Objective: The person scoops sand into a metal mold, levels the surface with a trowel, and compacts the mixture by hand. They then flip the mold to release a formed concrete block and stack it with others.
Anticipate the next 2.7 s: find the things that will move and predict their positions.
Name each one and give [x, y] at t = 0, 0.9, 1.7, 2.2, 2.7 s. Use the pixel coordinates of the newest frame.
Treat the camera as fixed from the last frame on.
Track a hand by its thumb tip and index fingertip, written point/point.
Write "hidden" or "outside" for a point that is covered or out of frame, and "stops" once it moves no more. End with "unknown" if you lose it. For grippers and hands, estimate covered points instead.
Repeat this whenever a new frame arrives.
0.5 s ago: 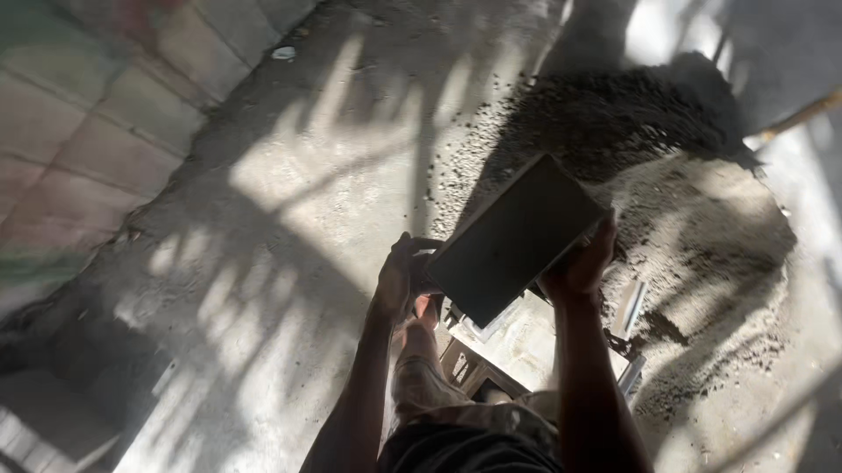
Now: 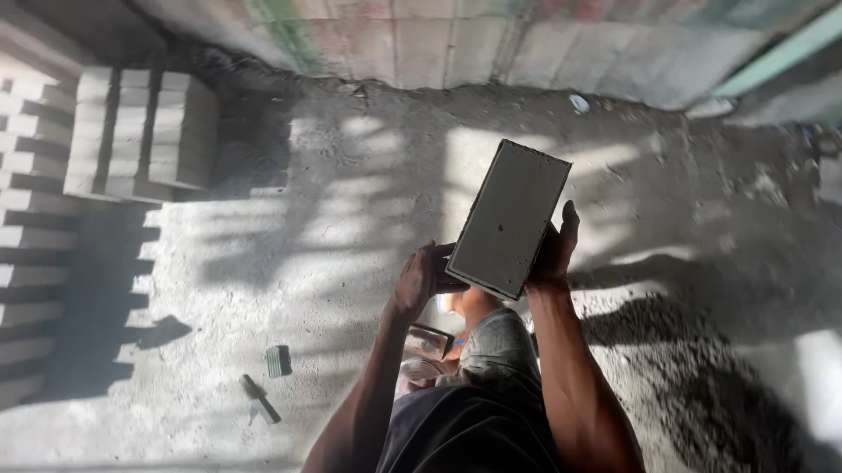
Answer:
fresh gray concrete block: [509, 218] outside [123, 188] [202, 211] [213, 219]
left hand: [433, 249]/[465, 256] outside [84, 171]/[99, 166] [185, 210]/[185, 202] [195, 208]/[204, 206]
right hand: [567, 215]/[524, 201] outside [149, 207]/[158, 187] [211, 209]/[218, 220] [232, 209]/[238, 230]

